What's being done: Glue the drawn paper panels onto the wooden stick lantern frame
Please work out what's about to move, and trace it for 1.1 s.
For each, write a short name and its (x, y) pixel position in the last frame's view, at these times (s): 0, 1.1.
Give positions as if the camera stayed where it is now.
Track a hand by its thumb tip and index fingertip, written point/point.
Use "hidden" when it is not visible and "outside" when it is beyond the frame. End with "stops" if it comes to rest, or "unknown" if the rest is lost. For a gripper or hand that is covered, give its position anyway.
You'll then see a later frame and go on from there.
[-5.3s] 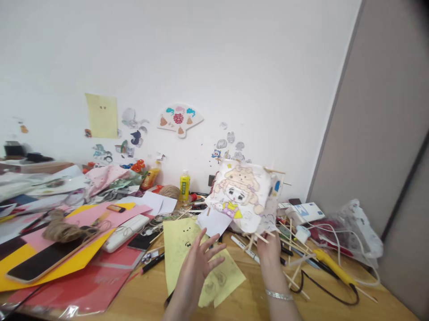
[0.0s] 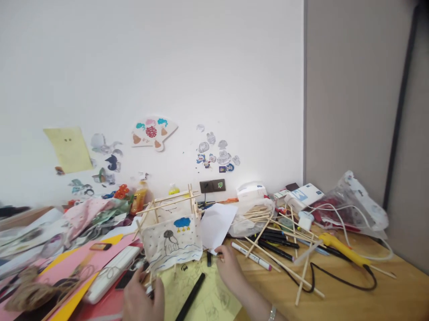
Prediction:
black marker: (190, 297) (209, 270)
left hand: (157, 276)/(142, 266) (209, 273)/(215, 265)
right hand: (220, 260)/(215, 253) (213, 258)/(211, 264)

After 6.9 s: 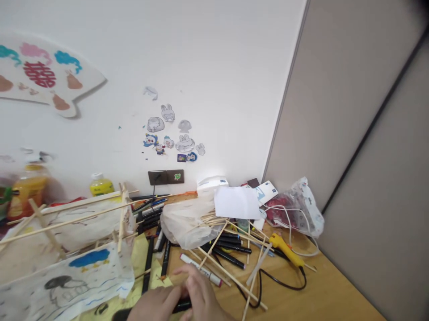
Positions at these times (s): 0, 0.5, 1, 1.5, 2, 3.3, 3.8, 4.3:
black marker: (158, 309) (164, 300) (169, 294) (172, 291) (173, 291) (172, 303) hidden hidden
right hand: (192, 275)/(177, 272) (203, 267)/(192, 268) (189, 217)/(190, 212) (186, 237)/(176, 218) (195, 222)/(183, 202) (293, 263)/(289, 254) unknown

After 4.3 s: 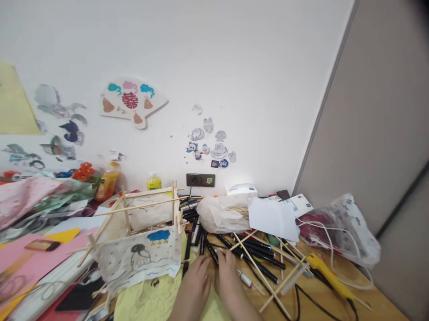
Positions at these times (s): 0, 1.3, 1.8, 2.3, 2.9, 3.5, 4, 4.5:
single wooden stick: hidden hidden hidden hidden (242, 207) (263, 176) (191, 257) (189, 245)
left hand: (207, 272)/(213, 259) (207, 279)/(213, 275) (209, 280)/(213, 277) (206, 277)/(213, 276) (207, 277)/(213, 279) (210, 280)/(219, 266) (149, 245)/(153, 234) (166, 232)/(164, 233)

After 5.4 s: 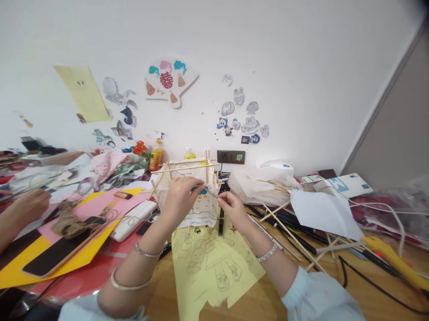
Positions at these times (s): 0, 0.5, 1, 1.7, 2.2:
single wooden stick: (212, 192) (211, 193) (217, 203) (234, 211) (215, 192)
left hand: (204, 185)/(203, 186) (203, 188)/(203, 186) (205, 207)/(204, 199) (209, 206)/(213, 207) (208, 185)/(208, 185)
right hand: (218, 199)/(217, 202) (217, 199)/(217, 200) (227, 211)/(226, 212) (252, 210)/(251, 201) (220, 200)/(217, 202)

